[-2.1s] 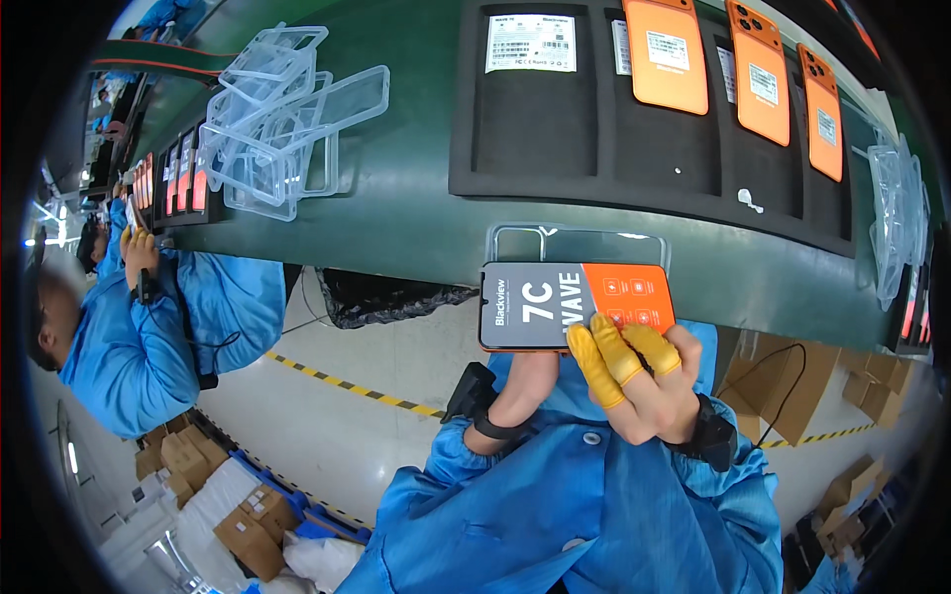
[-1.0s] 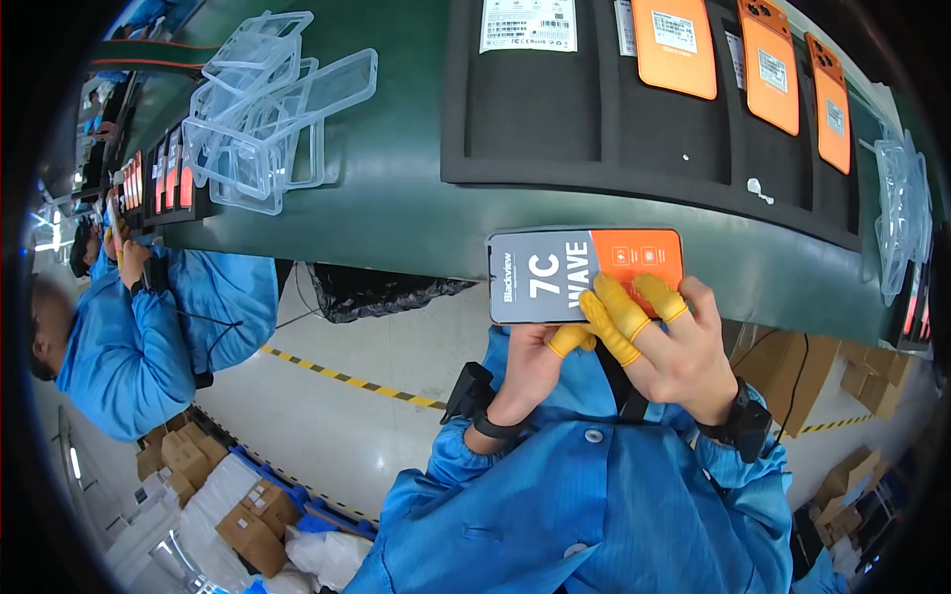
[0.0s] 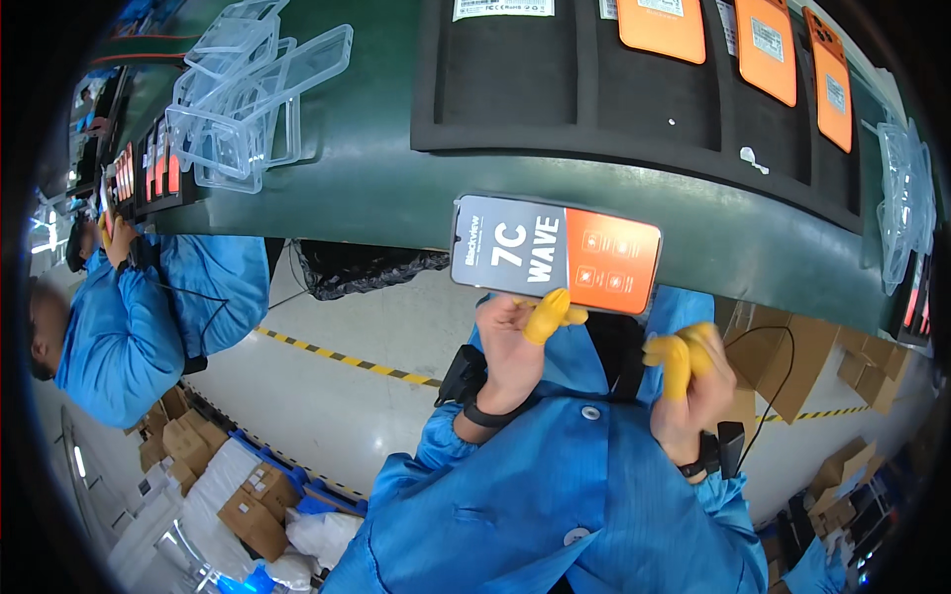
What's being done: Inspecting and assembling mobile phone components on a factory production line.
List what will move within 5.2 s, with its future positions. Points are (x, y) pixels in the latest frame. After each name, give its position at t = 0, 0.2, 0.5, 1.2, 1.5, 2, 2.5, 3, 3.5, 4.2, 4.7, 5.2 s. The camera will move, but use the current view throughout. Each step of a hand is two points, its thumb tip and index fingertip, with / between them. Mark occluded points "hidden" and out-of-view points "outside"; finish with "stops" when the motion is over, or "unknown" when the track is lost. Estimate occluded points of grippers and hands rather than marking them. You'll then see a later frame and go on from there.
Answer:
orange smartphone with 7C WAVE screen film: (556, 255) (542, 271) (545, 271) (559, 276) (563, 270) (562, 275) (520, 102) (483, 29) (497, 41) stops
clear phone case: (556, 254) (543, 268) (546, 268) (559, 273) (563, 268) (562, 275) (520, 102) (483, 29) (497, 41) stops
orange smartphone with 7C WAVE screen film: (661, 18) (661, 18) (661, 18) (661, 18) (661, 18) (661, 18) (661, 18) (661, 18) (661, 18) (661, 18) (661, 18) outside
clear phone case: hidden hidden hidden hidden hidden hidden hidden hidden (906, 169) (625, 256) (587, 250) (570, 242)
left hand: (556, 300)/(562, 288) (540, 315)/(547, 309) (543, 316)/(547, 311) (472, 304)/(494, 301) (486, 292)/(488, 322) (488, 279)/(502, 294) (314, 265)/(404, 249) (387, 250)/(447, 254) (425, 231)/(455, 251) (618, 333)/(626, 325) (557, 291)/(596, 291) (542, 284)/(578, 284)
right hand: (645, 352)/(646, 337) (619, 320)/(597, 314) (608, 324)/(595, 324) (631, 313)/(616, 317) (637, 312)/(621, 316) (623, 328)/(611, 303) (570, 191)/(566, 212) (529, 61)/(561, 77) (885, 169)/(894, 169) (658, 358)/(655, 331) (680, 10)/(716, 5) outside

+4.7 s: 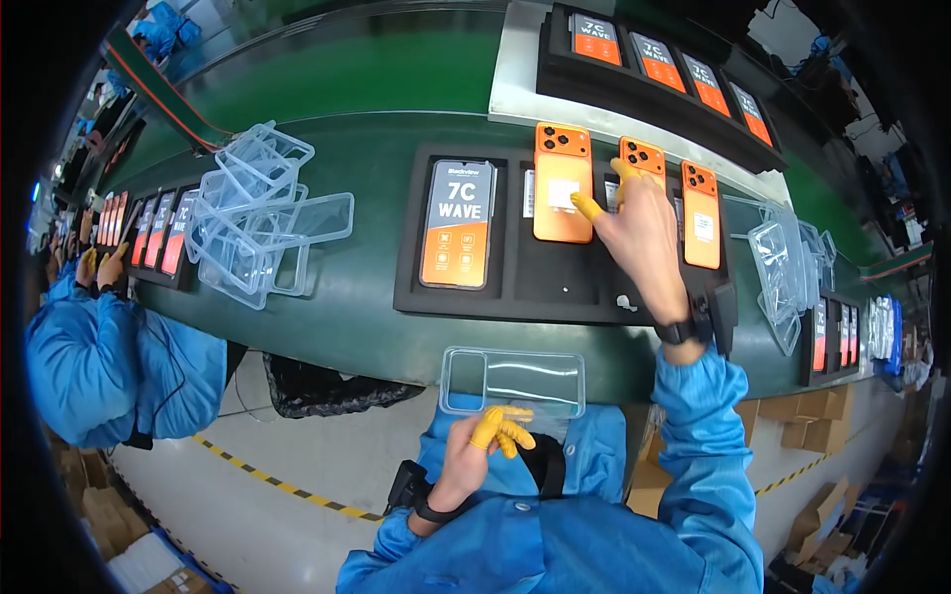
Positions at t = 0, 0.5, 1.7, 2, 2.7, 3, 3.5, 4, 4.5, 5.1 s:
orange smartphone with 7C WAVE screen film: (563, 183) (551, 177) (515, 398) (513, 395) (514, 388) (517, 387) (520, 395) (514, 395) (520, 397) (512, 395)
left hand: (491, 412)/(521, 413) (480, 409)/(507, 410) (501, 423)/(517, 421) (495, 420)/(514, 420) (505, 432)/(515, 425) (486, 434)/(502, 420) (504, 431)/(508, 432) (468, 416)/(483, 421) (466, 414)/(468, 423) (455, 412)/(458, 424)
right hand: (583, 205)/(610, 193) (546, 189)/(586, 165) (539, 447)/(527, 416) (538, 450)/(524, 414) (540, 444)/(524, 405) (537, 443)/(526, 409) (550, 430)/(536, 423) (546, 422)/(539, 416) (561, 423)/(552, 447) (561, 420)/(551, 432)

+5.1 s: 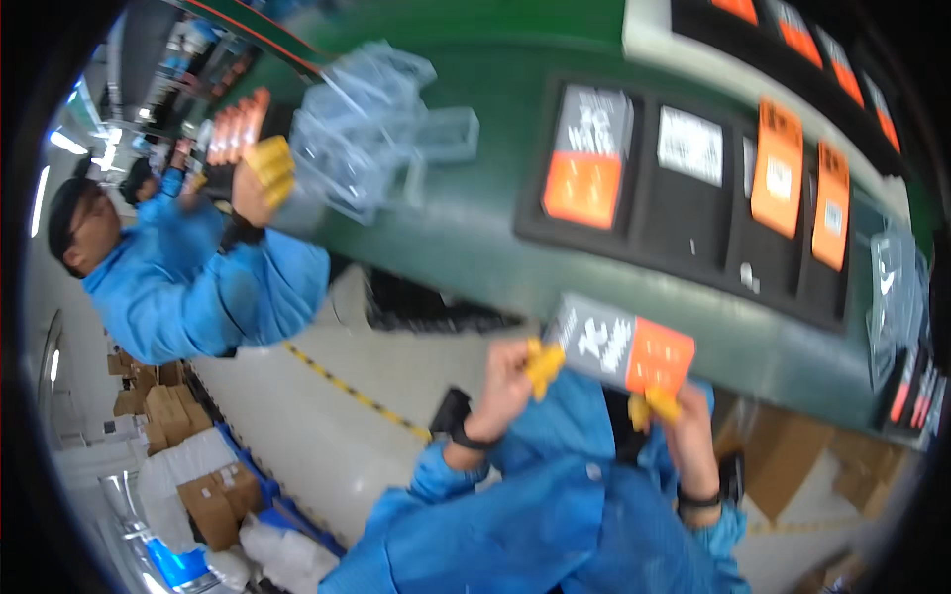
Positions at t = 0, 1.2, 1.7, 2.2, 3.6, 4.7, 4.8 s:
orange smartphone with 7C WAVE screen film: (620, 346) (699, 190) stops
clear phone case: (620, 346) (699, 190) stops
left hand: (557, 353)/(557, 366) (547, 386)/(550, 387) (597, 401)/(596, 395) (610, 385)/(609, 381) (574, 349)/(572, 356) (612, 370)/(614, 374) (616, 376)/(619, 379)
right hand: (658, 387)/(645, 398) (683, 240)/(644, 267) (572, 510)/(570, 499) (600, 510)/(593, 501) (569, 466)/(548, 454) (887, 299)/(896, 303) (894, 298)/(901, 300)

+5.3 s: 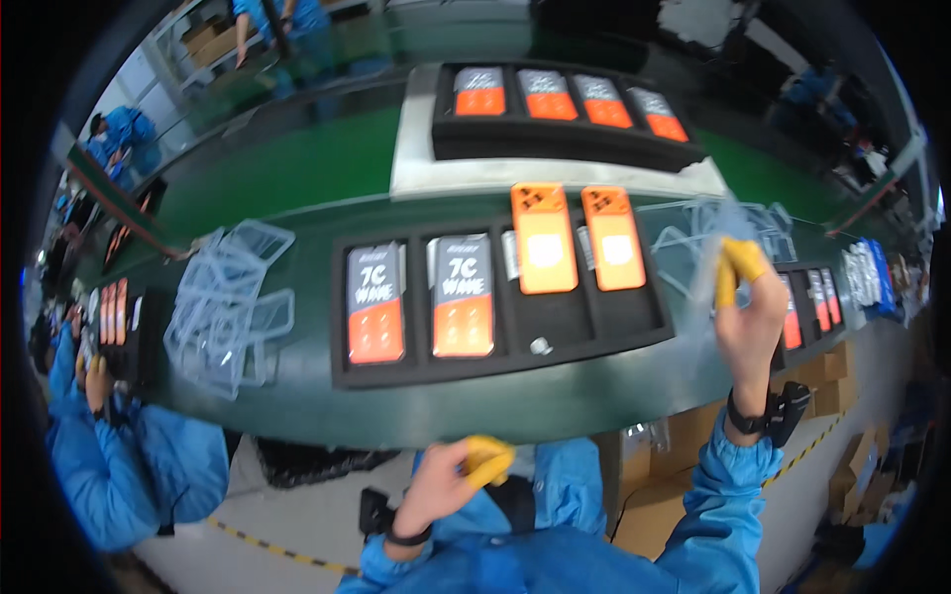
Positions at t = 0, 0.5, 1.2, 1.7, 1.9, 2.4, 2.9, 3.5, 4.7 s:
orange smartphone with 7C WAVE screen film: (544, 238) (544, 238) (540, 241) (491, 443) (490, 453) (500, 435) stops
clear phone case: (719, 245) (471, 442) (482, 445) (494, 427) (498, 424) (497, 433) stops
left hand: (504, 464)/(508, 455) (472, 458)/(495, 448) (469, 460)/(502, 450) (498, 462)/(521, 463) (494, 469)/(499, 460) (500, 460)/(517, 459) (493, 464)/(509, 456) (490, 471)/(510, 476) (483, 479)/(501, 468)
right hand: (718, 271)/(721, 249) (559, 268)/(579, 253) (555, 224)/(571, 219) (551, 463)/(536, 442) (524, 488)/(512, 461) (514, 474)/(510, 447) (539, 471)/(526, 443) (551, 473)/(555, 421) (462, 476)/(473, 410)

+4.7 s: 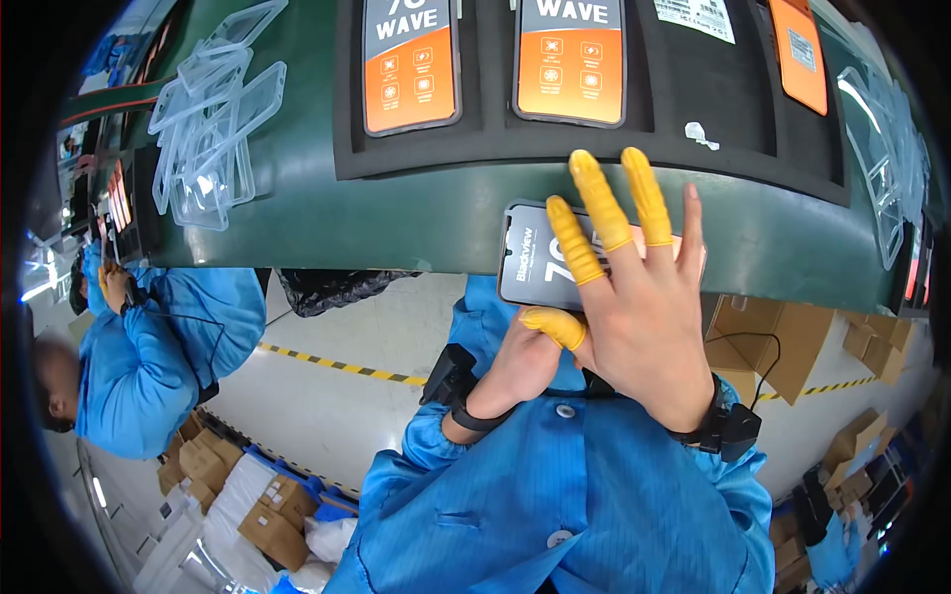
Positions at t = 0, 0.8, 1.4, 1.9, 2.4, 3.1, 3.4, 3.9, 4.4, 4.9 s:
orange smartphone with 7C WAVE screen film: (597, 260) (602, 262) (601, 265) (604, 266) (596, 261) (600, 262) (600, 267) (601, 294) stops
clear phone case: (597, 258) (602, 261) (601, 263) (604, 264) (596, 259) (600, 261) (601, 265) (601, 291) stops
left hand: (562, 314)/(590, 300) (575, 323)/(598, 302) (578, 342)/(584, 317) (567, 332)/(579, 312) (582, 326)/(600, 303) (565, 303)/(592, 298) (575, 308)/(602, 315) (577, 372)/(597, 364) (585, 342)/(590, 323) (574, 332)/(583, 318)
right hand: (538, 320)/(570, 211) (556, 336)/(581, 324) (513, 368)/(542, 332) (482, 380)/(525, 333) (552, 342)/(597, 303) (582, 340)/(637, 285) (654, 365)/(662, 353) (607, 345)/(614, 311) (607, 341)/(604, 325) (681, 330)/(645, 322)

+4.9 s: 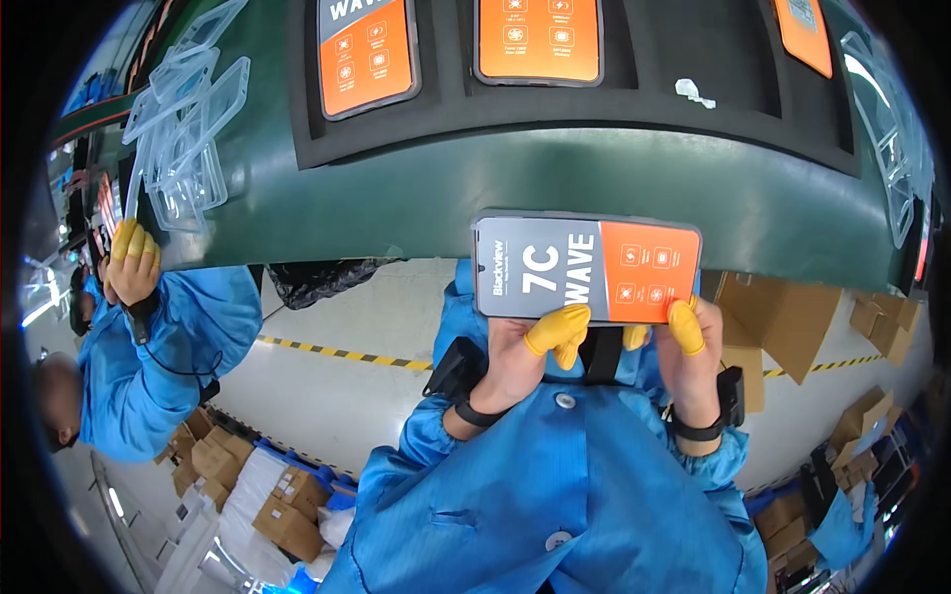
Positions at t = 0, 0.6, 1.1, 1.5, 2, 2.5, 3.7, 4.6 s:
orange smartphone with 7C WAVE screen film: (587, 270) (592, 263) (596, 254) (683, 190) outside (697, 0) (698, 11) (698, 11)
clear phone case: (587, 267) (591, 261) (596, 252) (683, 190) outside (697, 0) (698, 11) (698, 11)
orange smartphone with white label: (802, 25) (802, 25) (802, 25) (802, 25) (802, 25) (802, 25) (802, 25) (788, 1)
clear phone case: hidden hidden hidden hidden hidden hidden (580, 294) (564, 248)
left hand: (566, 317)/(575, 301) (512, 305)/(520, 323) (525, 291)/(527, 309) (475, 392)/(502, 366) (477, 312)/(495, 323) (478, 274)/(487, 294) (514, 258)/(567, 244) (526, 289)/(554, 250)
right hand: (681, 311)/(643, 304) (680, 300)/(653, 318) (676, 293)/(653, 293) (743, 323)/(727, 245) (783, 61)/(749, 31) (761, 99)/(732, 98) (687, 352)/(662, 329) (794, 13)/(822, 10)

